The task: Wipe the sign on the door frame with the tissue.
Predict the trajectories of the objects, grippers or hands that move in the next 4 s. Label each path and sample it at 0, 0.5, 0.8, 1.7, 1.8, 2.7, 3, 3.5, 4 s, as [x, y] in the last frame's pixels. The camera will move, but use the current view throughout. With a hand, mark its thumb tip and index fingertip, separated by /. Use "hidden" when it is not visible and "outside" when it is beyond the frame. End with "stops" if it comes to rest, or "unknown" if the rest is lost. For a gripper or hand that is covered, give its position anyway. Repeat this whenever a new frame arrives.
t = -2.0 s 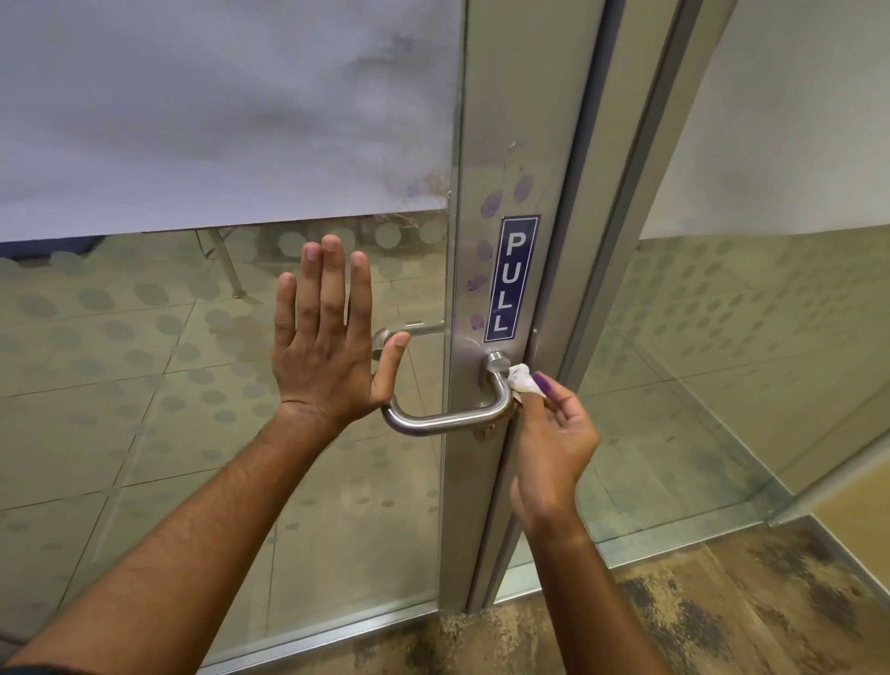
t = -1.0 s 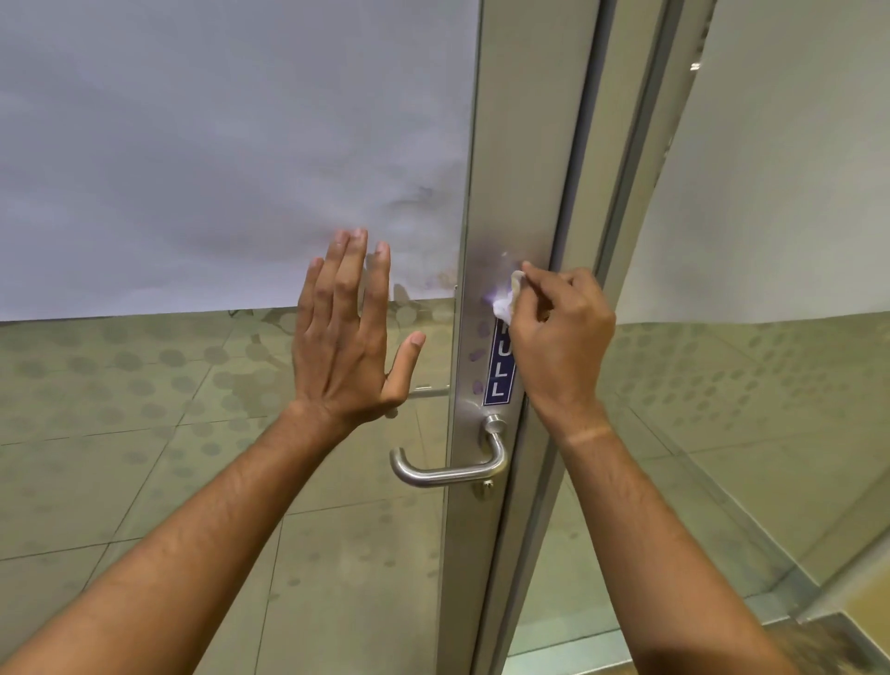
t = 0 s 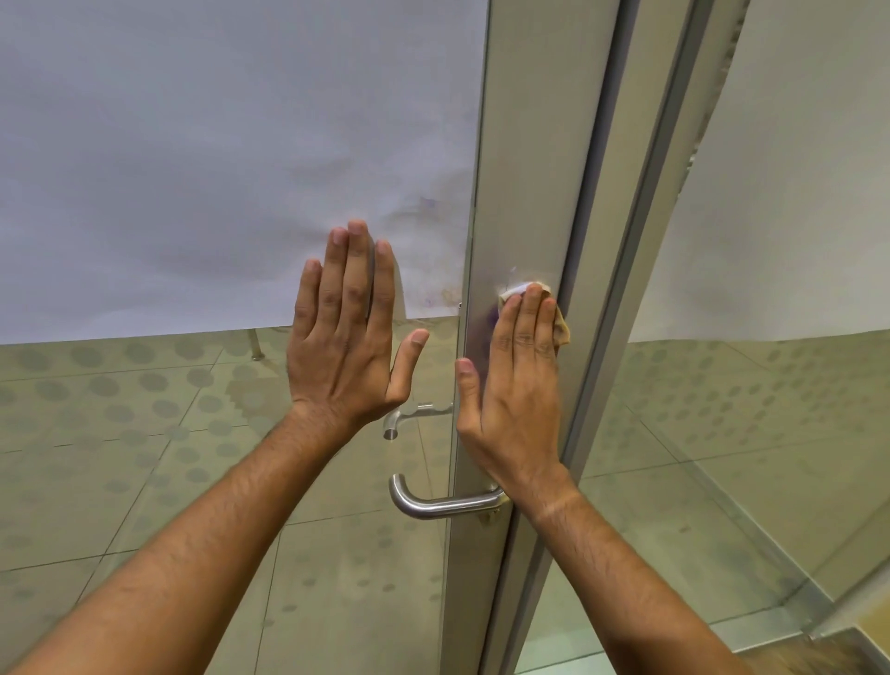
crumpled white stained tissue: [534, 302] [525, 317] [525, 311] [504, 339] [511, 322] [517, 316] [495, 390] [491, 404] [498, 395]
right hand: [466, 353]/[524, 296] [458, 372]/[519, 309] [456, 367]/[516, 304] [461, 401]/[496, 331] [462, 383]/[502, 316] [474, 379]/[502, 312] [475, 457]/[481, 387] [473, 471]/[475, 405] [475, 467]/[481, 397]

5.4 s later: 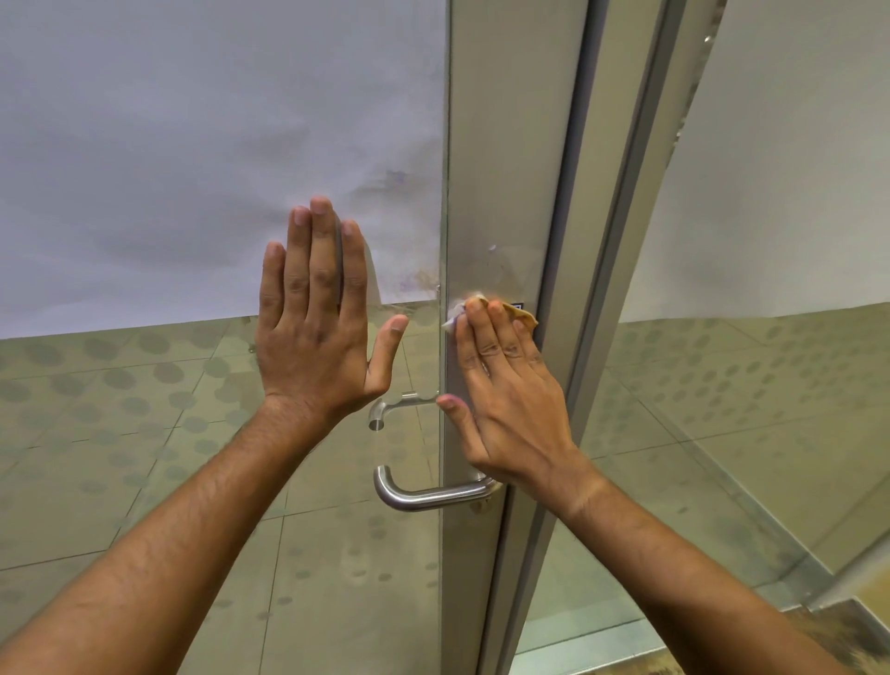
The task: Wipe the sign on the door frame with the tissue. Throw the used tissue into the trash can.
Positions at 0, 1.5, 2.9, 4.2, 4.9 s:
crumpled white stained tissue: [487, 312] [509, 277] [486, 355] [480, 379] [355, 450]
left hand: [393, 298]/[334, 213] [396, 300]/[335, 212] [396, 301]/[337, 214] [396, 300]/[335, 213] [321, 497]/[255, 408]
right hand: [441, 387]/[468, 308] [452, 340]/[499, 275] [451, 445]/[468, 362] [498, 432]/[468, 381] [374, 489]/[338, 453]

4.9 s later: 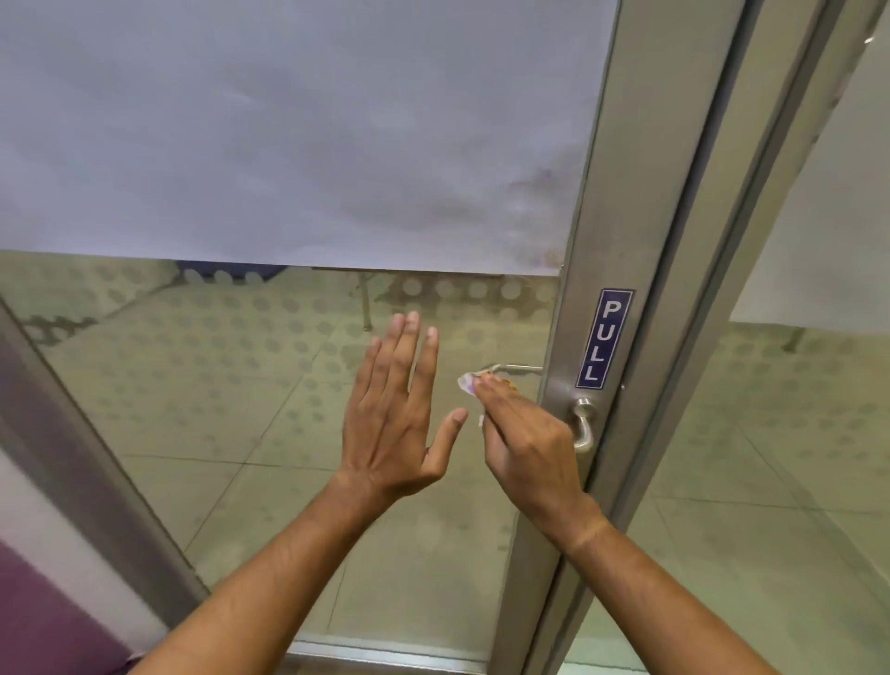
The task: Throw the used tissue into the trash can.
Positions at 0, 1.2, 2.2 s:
crumpled white stained tissue: [477, 383] outside outside
left hand: [451, 407]/[417, 333] outside outside
right hand: [486, 416]/[465, 381] outside outside

